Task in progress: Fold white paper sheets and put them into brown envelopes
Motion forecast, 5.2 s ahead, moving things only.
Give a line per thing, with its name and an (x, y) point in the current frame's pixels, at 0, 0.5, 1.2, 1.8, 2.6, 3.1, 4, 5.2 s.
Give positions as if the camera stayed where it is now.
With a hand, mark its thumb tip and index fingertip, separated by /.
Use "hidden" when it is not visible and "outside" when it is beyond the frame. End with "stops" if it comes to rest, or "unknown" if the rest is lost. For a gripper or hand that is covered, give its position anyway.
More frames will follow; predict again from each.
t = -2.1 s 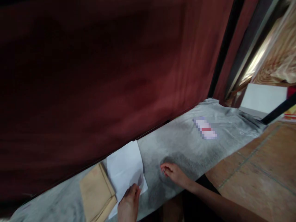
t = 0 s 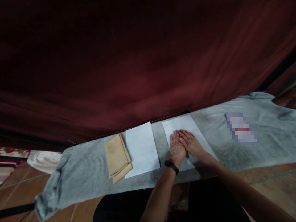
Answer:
white paper sheet: (187, 141) (186, 142) (187, 142) (188, 151) (193, 140) (200, 127) (184, 147) (184, 149)
left hand: (183, 142)/(182, 133) (173, 146)/(168, 137) (180, 167)/(185, 159) (172, 177)/(181, 173) (173, 153)/(170, 149) (170, 147)/(169, 141) unknown
right hand: (182, 141)/(177, 134) (199, 138)/(199, 128) (206, 168)/(200, 156) (215, 170)/(208, 167) (215, 140)/(215, 143) (230, 100)/(228, 103) (208, 175)/(199, 163) (210, 170)/(199, 161)

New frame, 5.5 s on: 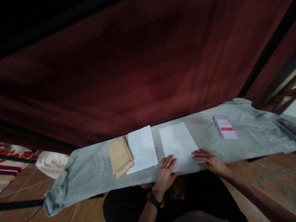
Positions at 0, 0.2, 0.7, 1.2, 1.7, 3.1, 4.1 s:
white paper sheet: (179, 147) (180, 146) (179, 142) (177, 138) stops
left hand: (179, 175)/(179, 161) (173, 170)/(177, 162) (169, 153)/(169, 151) (165, 142)/(166, 146) (164, 139)/(165, 144) (176, 139)/(173, 133) (175, 136)/(171, 131)
right hand: (200, 162)/(192, 159) (199, 161)/(193, 159) (197, 150)/(197, 152) (191, 139)/(192, 140) (187, 133)/(190, 135) (181, 143)/(177, 135) (180, 134)/(178, 128)

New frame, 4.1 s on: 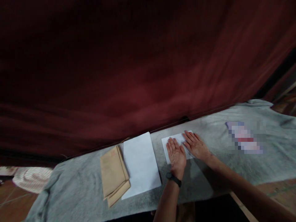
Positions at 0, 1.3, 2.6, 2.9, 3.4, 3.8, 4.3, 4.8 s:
white paper sheet: (181, 147) (180, 147) (182, 149) (175, 133) (185, 160) (186, 159) (185, 159) (184, 161)
left hand: (180, 147)/(175, 139) (174, 146)/(166, 140) (167, 148)/(163, 142) (153, 153)/(151, 146) (186, 164)/(183, 154) (184, 165)/(178, 154) (180, 158)/(173, 150) (178, 166)/(170, 156)
right hand: (186, 144)/(183, 135) (189, 146)/(187, 137) (184, 138)/(180, 135) (186, 134)/(183, 133) (201, 171)/(192, 168) (199, 171)/(192, 166) (187, 155)/(183, 145) (190, 155)/(188, 144)

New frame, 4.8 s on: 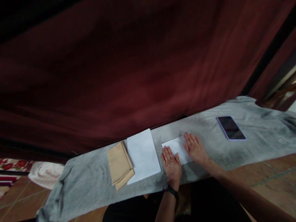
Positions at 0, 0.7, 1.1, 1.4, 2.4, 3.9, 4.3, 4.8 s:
left hand: (175, 155)/(168, 148) (172, 145)/(172, 139) (170, 147)/(171, 148) (173, 155)/(172, 156) (179, 162)/(172, 152) (179, 171)/(184, 161) (175, 174)/(178, 163) (170, 169)/(176, 157)
right hand: (185, 146)/(183, 136) (191, 152)/(188, 142) (192, 149)/(188, 139) (192, 169)/(186, 157) (194, 169)/(186, 160) (195, 169)/(187, 160) (200, 166)/(192, 163) (202, 161)/(190, 158)

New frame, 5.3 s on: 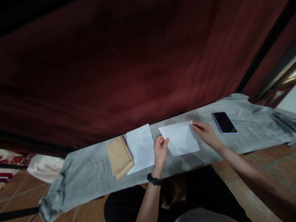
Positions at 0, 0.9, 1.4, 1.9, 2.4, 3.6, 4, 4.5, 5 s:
white paper sheet: (180, 138) (180, 151) (177, 143) stops
left hand: (168, 139)/(167, 140) (172, 168)/(181, 157) (171, 153)/(172, 156) (167, 143)/(168, 145) (168, 148)/(168, 147) (165, 143)/(164, 143) (165, 143)/(164, 143) (166, 143)/(164, 143) (178, 148)/(172, 140)
right hand: (190, 126)/(188, 126) (199, 162)/(187, 157) (191, 148)/(188, 148) (186, 141)/(185, 138) (188, 143)/(185, 138) (178, 145)/(176, 138) (179, 147)/(175, 139) stops

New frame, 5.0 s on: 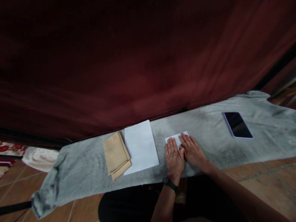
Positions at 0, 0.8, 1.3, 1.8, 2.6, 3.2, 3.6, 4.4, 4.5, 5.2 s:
left hand: (181, 150)/(175, 140) (176, 152)/(173, 141) (173, 152)/(168, 143) (174, 147)/(172, 145) (181, 150)/(175, 145) (170, 143)/(163, 130) (169, 142)/(166, 131) (178, 147)/(177, 136) (177, 146)/(176, 136) (185, 144)/(180, 135)
right hand: (184, 148)/(179, 138) (178, 151)/(173, 141) (186, 146)/(185, 135) (185, 145)/(185, 135) (191, 143)/(185, 143) (193, 144)/(189, 137) (183, 145)/(180, 136) (174, 141)/(170, 134) (177, 142)/(173, 134) (187, 141)/(183, 131)

